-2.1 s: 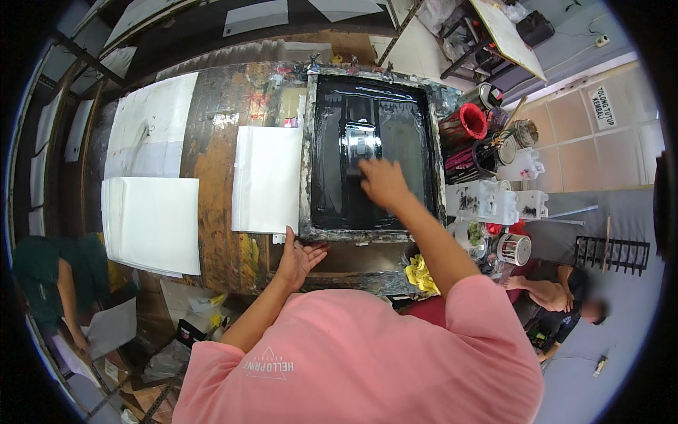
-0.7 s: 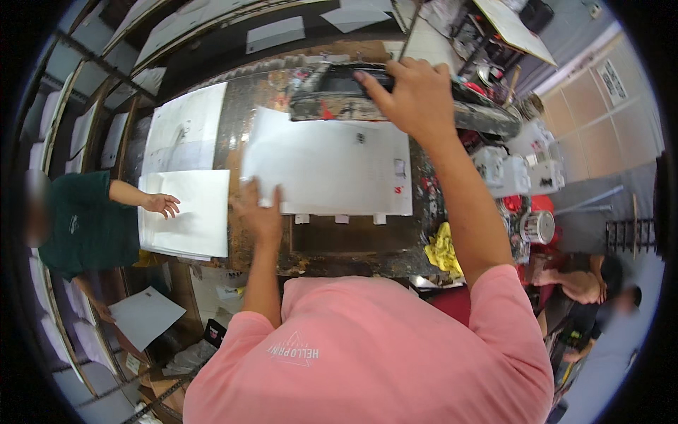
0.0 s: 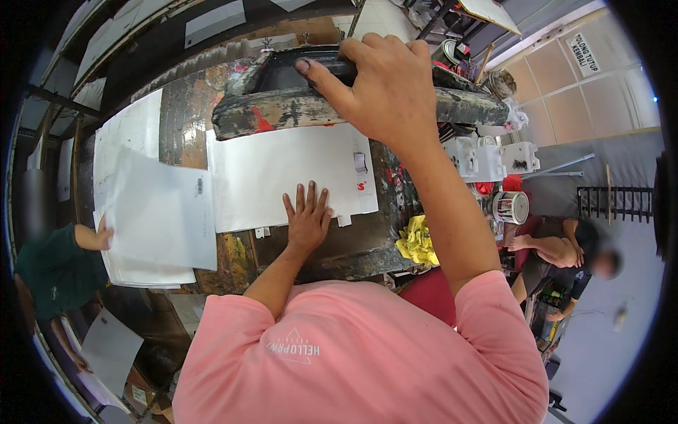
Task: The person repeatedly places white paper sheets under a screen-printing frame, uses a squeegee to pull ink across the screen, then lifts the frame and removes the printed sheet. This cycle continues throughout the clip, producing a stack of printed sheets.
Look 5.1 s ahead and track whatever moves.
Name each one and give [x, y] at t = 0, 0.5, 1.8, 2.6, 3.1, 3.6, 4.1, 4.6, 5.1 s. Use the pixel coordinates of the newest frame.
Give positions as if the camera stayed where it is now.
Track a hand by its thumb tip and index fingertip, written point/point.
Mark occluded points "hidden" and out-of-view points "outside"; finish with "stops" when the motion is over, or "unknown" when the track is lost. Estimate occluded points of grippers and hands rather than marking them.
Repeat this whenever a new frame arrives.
wooden screen-printing frame: [350, 93] [349, 109] [338, 132] [340, 83] [352, 95] [355, 93] [358, 93] [360, 90] [351, 89]
black ink squeegee: [344, 68] [337, 88] [342, 156] [364, 60] [351, 73] [349, 67] [346, 64] [343, 65] [352, 59]
white paper sheet: [295, 178] [287, 177] [287, 177] [278, 176] [269, 201] [54, 215] stops
white paper sheet: hidden hidden hidden hidden hidden [312, 167] [291, 168] [292, 164] [286, 169]
left hand: [329, 211]/[324, 190] [320, 204]/[304, 175] [263, 218]/[298, 218] [289, 229]/[251, 211] [263, 186]/[232, 174] [318, 206]/[312, 196] [349, 192]/[339, 187] [355, 191]/[344, 176] [332, 209]/[324, 186]
right hand: [305, 75]/[348, 57] [308, 94]/[344, 69] [347, 170]/[336, 155] [329, 59]/[363, 50] [314, 78]/[352, 65] [316, 72]/[348, 52] [308, 67]/[345, 49] [309, 71]/[346, 58] [314, 62]/[344, 45]

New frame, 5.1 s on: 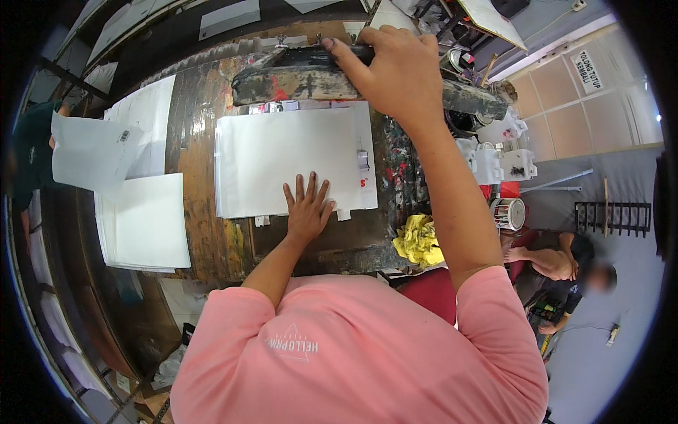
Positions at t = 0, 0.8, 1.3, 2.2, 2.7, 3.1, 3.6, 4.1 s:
wooden screen-printing frame: [360, 79] [341, 126] [344, 130] [346, 130] [344, 133] [343, 127] [339, 83] [354, 82]
black ink squeegee: [363, 53] [342, 127] [335, 71] [349, 191] [337, 112] [347, 182] [360, 67] [352, 59]
white paper sheet: [289, 162] [244, 164] [244, 164] [244, 164] [244, 164] [244, 164] [288, 164] [283, 169]
left hand: [331, 204]/[325, 181] [255, 201]/[289, 203] [268, 217]/[296, 213] [265, 202]/[289, 210] [267, 206]/[291, 213] [261, 204]/[294, 201] [284, 217]/[250, 196] [287, 192]/[248, 176]
right hand: [330, 51]/[357, 41] [345, 138]/[336, 123] [334, 79]/[328, 68] [343, 200]/[336, 187] [338, 119]/[333, 103] [339, 191]/[348, 170] [330, 68]/[363, 62] [320, 61]/[357, 51]

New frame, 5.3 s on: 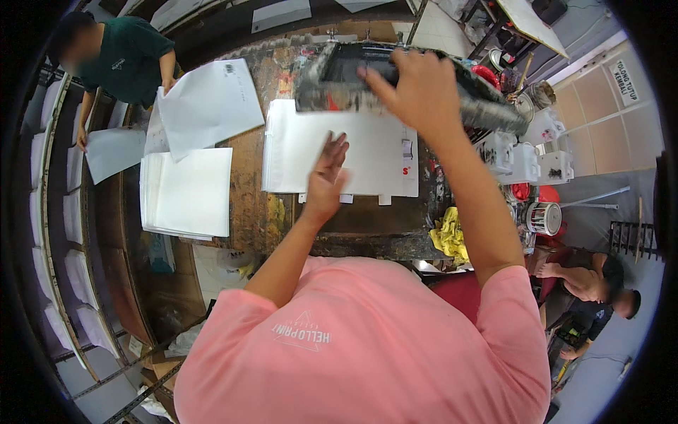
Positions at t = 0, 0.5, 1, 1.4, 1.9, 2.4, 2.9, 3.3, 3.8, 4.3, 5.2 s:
wooden screen-printing frame: [397, 85] [392, 122] [392, 124] [397, 107] [392, 61] [397, 62] [405, 68] [400, 67] [410, 88] [391, 122] [392, 112]
black ink squeegee: [390, 74] [389, 178] [384, 106] [395, 154] [410, 45] [402, 44] [398, 46] [403, 47] [396, 90] [391, 178] [396, 163]
white paper sheet: [341, 151] [341, 151] [341, 151] [341, 151] [336, 144] [320, 140] [112, 123] stops
white paper sheet: hidden hidden hidden hidden hidden hidden [369, 148] [349, 157] [293, 144] stops
left hand: [338, 164]/[338, 135] [309, 178]/[337, 193] [308, 183]/[333, 198] [282, 168]/[326, 166] [326, 199]/[297, 179] [323, 157]/[292, 142] [349, 191]/[351, 170] [371, 193]/[371, 173] [303, 147]/[324, 128] [311, 180]/[337, 194] [292, 179]/[336, 181]
right hand: [364, 80]/[397, 62] [389, 187]/[382, 171] [384, 114]/[378, 100] [373, 159]/[395, 138] [380, 42]/[412, 43] [372, 39]/[404, 41] [369, 46]/[404, 42] [371, 46]/[406, 42] [371, 92]/[399, 77] [388, 192]/[381, 175] [377, 172]/[393, 153]

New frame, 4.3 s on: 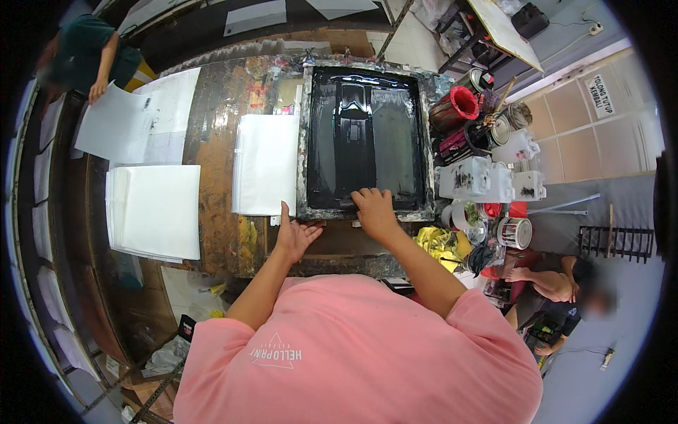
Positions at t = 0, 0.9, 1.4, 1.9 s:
wooden screen-printing frame: [364, 141] [370, 135] [377, 93] [382, 96]
black ink squeegee: [363, 198] [372, 188] [397, 84] [390, 80]
white paper sheet: [266, 165] [266, 165] [311, 167] [309, 166]
left hand: [282, 201]/[307, 213] [264, 205]/[308, 204] [298, 217]/[269, 194] [303, 196]/[270, 176]
right hand: [360, 212]/[353, 196] [352, 197]/[369, 178] [369, 83]/[400, 77] [362, 78]/[395, 73]

